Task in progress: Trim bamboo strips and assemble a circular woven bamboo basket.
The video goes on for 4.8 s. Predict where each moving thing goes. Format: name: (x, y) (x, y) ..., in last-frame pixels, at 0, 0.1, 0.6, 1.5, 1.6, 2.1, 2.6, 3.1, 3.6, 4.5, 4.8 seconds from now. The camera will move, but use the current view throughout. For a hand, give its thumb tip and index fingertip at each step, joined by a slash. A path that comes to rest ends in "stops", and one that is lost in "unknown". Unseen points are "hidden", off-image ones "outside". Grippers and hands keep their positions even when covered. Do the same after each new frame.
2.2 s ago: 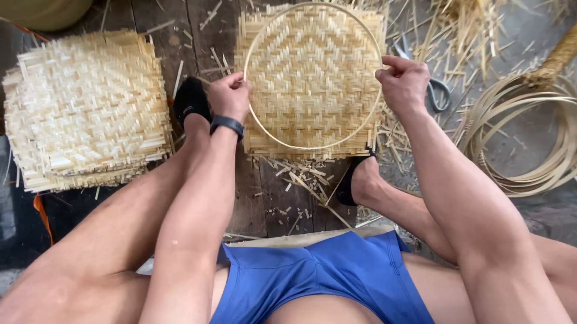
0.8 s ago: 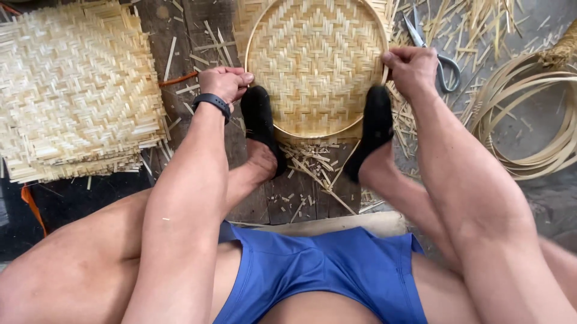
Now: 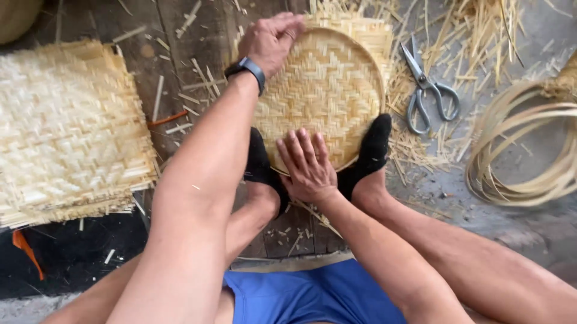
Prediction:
thin bamboo hoop: (314, 101) (315, 100) (317, 105) (315, 117) (316, 115) (311, 117) (314, 121) (314, 112) (309, 100) (321, 118) (318, 121)
woven bamboo mat: (316, 99) (317, 98) (320, 103) (316, 116) (316, 115) (311, 117) (314, 120) (314, 110) (309, 98) (321, 118) (318, 121)
left hand: (304, 25)/(304, 18) (304, 24)/(302, 19) (310, 35)/(314, 26) (315, 30)/(310, 46) (315, 27)/(304, 48) (277, 34)/(270, 63) (239, 79)/(254, 103) (233, 61)/(248, 85) (219, 74)/(225, 96) (229, 83)/(255, 84) (333, 98)/(281, 84)
right hand: (282, 174)/(279, 139) (284, 168)/(281, 139) (284, 167)/(279, 145) (372, 39)/(368, 69) (370, 49)/(365, 75) (369, 46)/(367, 70) (271, 50)/(284, 56) (335, 29)/(340, 14) (441, 118)/(439, 120) (402, 116)/(377, 114) (412, 129)/(439, 116)

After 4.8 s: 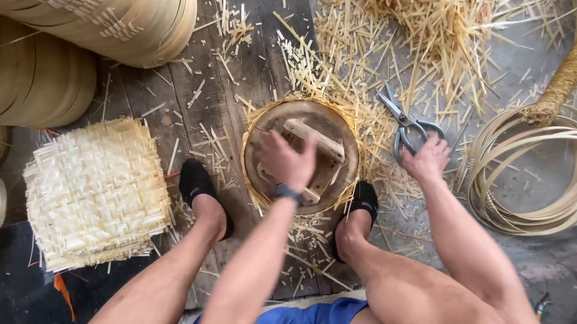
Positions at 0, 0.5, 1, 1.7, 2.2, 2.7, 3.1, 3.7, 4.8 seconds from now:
thin bamboo hoop: (301, 156) (296, 147) (295, 146) (299, 154) (298, 153) (296, 154) (291, 157) (290, 161) (289, 164)
woven bamboo mat: (301, 156) (296, 147) (295, 146) (299, 154) (298, 153) (296, 154) (291, 157) (290, 161) (289, 163)
round wooden mold with handles: (301, 156) (295, 146) (294, 146) (298, 154) (298, 153) (296, 154) (291, 158) (291, 162) (289, 165)
metal scissors: (406, 121) (398, 157) (374, 152) (369, 150) (371, 138) (374, 132) (369, 138) (364, 134) (338, 121)
left hand: (311, 134)/(266, 128) (331, 162)/(315, 125) (330, 164)/(317, 125) (326, 179)/(331, 140) (325, 179)/(330, 140) (316, 186)/(332, 152) (328, 174)/(303, 142) (323, 183)/(301, 145) (299, 209)/(308, 163)
right hand: (405, 152)/(429, 137) (388, 176)/(398, 170) (379, 164)/(393, 162) (370, 165)/(389, 157) (372, 151)/(392, 143) (376, 146)/(395, 133) (379, 151)/(393, 148) (372, 145)/(387, 135) (351, 135)/(366, 116)

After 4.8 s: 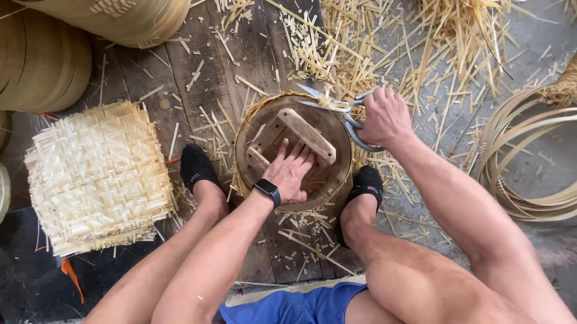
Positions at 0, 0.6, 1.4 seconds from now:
thin bamboo hoop: (293, 151) (290, 143) (287, 137)
woven bamboo mat: (293, 150) (288, 141) (286, 135)
round wooden mold with handles: (293, 152) (290, 144) (288, 138)
left hand: (302, 197)/(312, 150) (329, 152)/(298, 112) (313, 168)/(319, 119)
right hand: (360, 122)/(376, 102) (370, 128)/(381, 115) (356, 123)/(374, 116)

